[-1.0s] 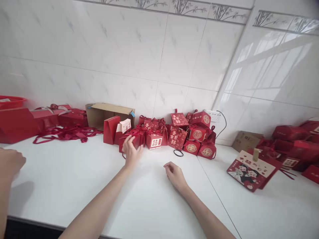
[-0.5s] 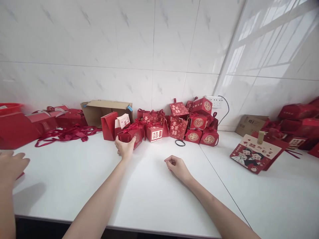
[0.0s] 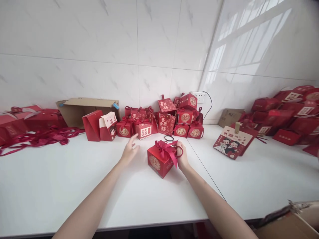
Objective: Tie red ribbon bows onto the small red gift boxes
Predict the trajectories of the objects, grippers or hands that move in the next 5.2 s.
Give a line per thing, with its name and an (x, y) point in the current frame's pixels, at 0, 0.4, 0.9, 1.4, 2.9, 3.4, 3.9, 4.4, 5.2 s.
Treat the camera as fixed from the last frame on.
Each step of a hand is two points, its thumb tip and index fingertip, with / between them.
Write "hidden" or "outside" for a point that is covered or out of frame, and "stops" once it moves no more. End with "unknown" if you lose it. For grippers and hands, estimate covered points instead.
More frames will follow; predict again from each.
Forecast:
small red gift box with gold emblem: (161, 160) (159, 161) (155, 160) (155, 160) (155, 160) (155, 160) (154, 161) (156, 165) (151, 179)
red satin ribbon: (165, 147) (160, 147) (156, 147) (155, 147) (155, 148) (155, 148) (155, 149) (156, 154) (153, 165)
left hand: (141, 145)/(140, 136) (155, 152)/(150, 136) (143, 143)/(149, 142) (148, 148)/(151, 147) (147, 143)/(151, 143) (140, 142)/(145, 140) (142, 144)/(147, 142) (154, 169)/(159, 154) (152, 172)/(144, 168)
right hand: (177, 141)/(174, 145) (169, 145)/(169, 146) (174, 140)/(168, 150) (168, 146)/(170, 152) (167, 145)/(177, 154) unknown

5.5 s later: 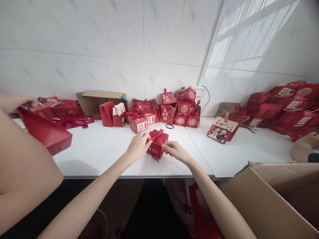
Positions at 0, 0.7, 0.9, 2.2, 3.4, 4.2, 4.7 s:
small red gift box with gold emblem: (158, 145) (156, 146) (157, 148) (154, 151) (156, 155) (155, 155) (157, 152)
red satin ribbon: (158, 137) (156, 135) (157, 135) (154, 141) (156, 146) (156, 146) (157, 143)
left hand: (152, 140)/(150, 142) (136, 107)/(135, 110) (145, 103)/(143, 108) (140, 132)/(135, 135) (151, 154)/(142, 155) (152, 149)/(144, 151) (152, 145)/(143, 150)
right hand: (161, 145)/(164, 152) (184, 115)/(183, 122) (174, 108)/(169, 110) (184, 131)/(186, 129) (164, 142)/(168, 145) (165, 145)/(165, 146) (165, 142)/(169, 152)

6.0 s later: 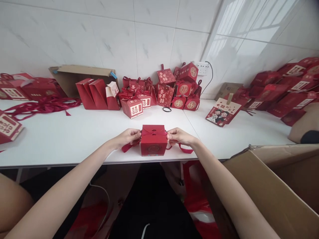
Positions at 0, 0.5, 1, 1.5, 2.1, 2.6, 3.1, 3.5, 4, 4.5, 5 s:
red satin ribbon: (154, 133) (154, 134) (153, 133) (152, 132) (146, 128) (149, 125) (151, 126) (150, 126) (151, 127) stops
left hand: (143, 132)/(137, 139) (143, 133)/(138, 141) (143, 132)/(137, 140) (146, 129)/(137, 137) (140, 134)/(145, 130) (143, 123)/(141, 125) (154, 122)/(152, 125) (150, 120)/(147, 121) (154, 128)/(151, 132) (151, 124)/(151, 132) (148, 125)/(149, 133)
right hand: (167, 136)/(169, 141) (165, 135)/(168, 142) (165, 135)/(168, 142) (163, 128)/(167, 136) (153, 124)/(150, 131) (152, 125)/(152, 121) (150, 127)/(148, 128) (150, 127)/(152, 125) (153, 127)/(155, 124) (157, 128)/(156, 126) (158, 130)/(154, 134)

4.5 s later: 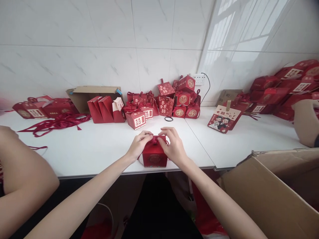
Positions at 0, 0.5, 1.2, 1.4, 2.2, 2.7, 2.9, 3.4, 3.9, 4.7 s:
left hand: (153, 136)/(154, 143) (150, 137)/(152, 144) (147, 142)/(146, 144) (147, 143)/(147, 145) (148, 147)/(146, 150) (150, 141)/(147, 146) (150, 141)/(146, 147) (151, 143)/(143, 149) (149, 143)/(145, 149) (155, 143)/(148, 137)
right hand: (159, 139)/(158, 137) (160, 141)/(156, 145) (165, 143)/(169, 150) (159, 146)/(167, 151) (159, 144)/(164, 147) (160, 139)/(169, 151) (158, 144)/(166, 151) (159, 144)/(166, 150) (164, 147)/(169, 150) (165, 135)/(167, 141)

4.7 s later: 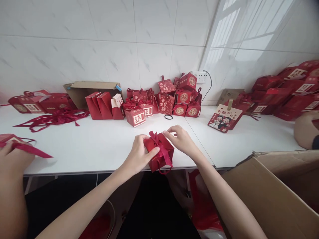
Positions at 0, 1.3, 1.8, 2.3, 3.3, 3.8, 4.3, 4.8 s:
small red gift box with gold emblem: (159, 151) (150, 155) (149, 156) (148, 156) (155, 155) stops
red satin ribbon: (159, 142) (155, 145) (154, 146) (153, 147) (157, 146) (156, 147) stops
left hand: (155, 141)/(148, 135) (150, 143)/(149, 145) (147, 143)/(148, 146) (149, 146)/(148, 148) (153, 148)/(149, 150) (154, 147)/(151, 149) (155, 147)/(153, 148) (155, 146)/(154, 147)
right hand: (165, 133)/(167, 139) (164, 154)/(161, 145) (166, 153)/(161, 149) (165, 152)/(163, 153) (127, 175)/(128, 165) (130, 174)/(127, 162) (151, 187)/(141, 186) (169, 156)/(164, 156)

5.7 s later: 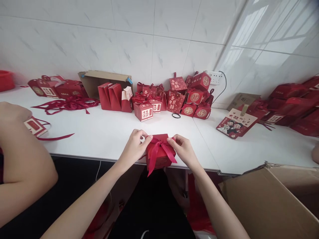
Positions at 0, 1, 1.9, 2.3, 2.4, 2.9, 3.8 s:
red satin ribbon: (159, 143) (161, 145) (164, 143) (166, 145) (166, 146) (167, 144) (164, 147)
left hand: (151, 136)/(148, 140) (150, 140)/(151, 145) (161, 137)/(166, 139) (164, 143)/(167, 146) (164, 143)/(167, 145) (164, 141)/(166, 140) (155, 139)/(150, 148)
right hand: (167, 138)/(173, 146) (174, 140)/(177, 140) (171, 180)/(166, 174) (177, 155)/(179, 170) (175, 157)/(178, 171) (185, 154)/(184, 171) (178, 143)/(180, 150)

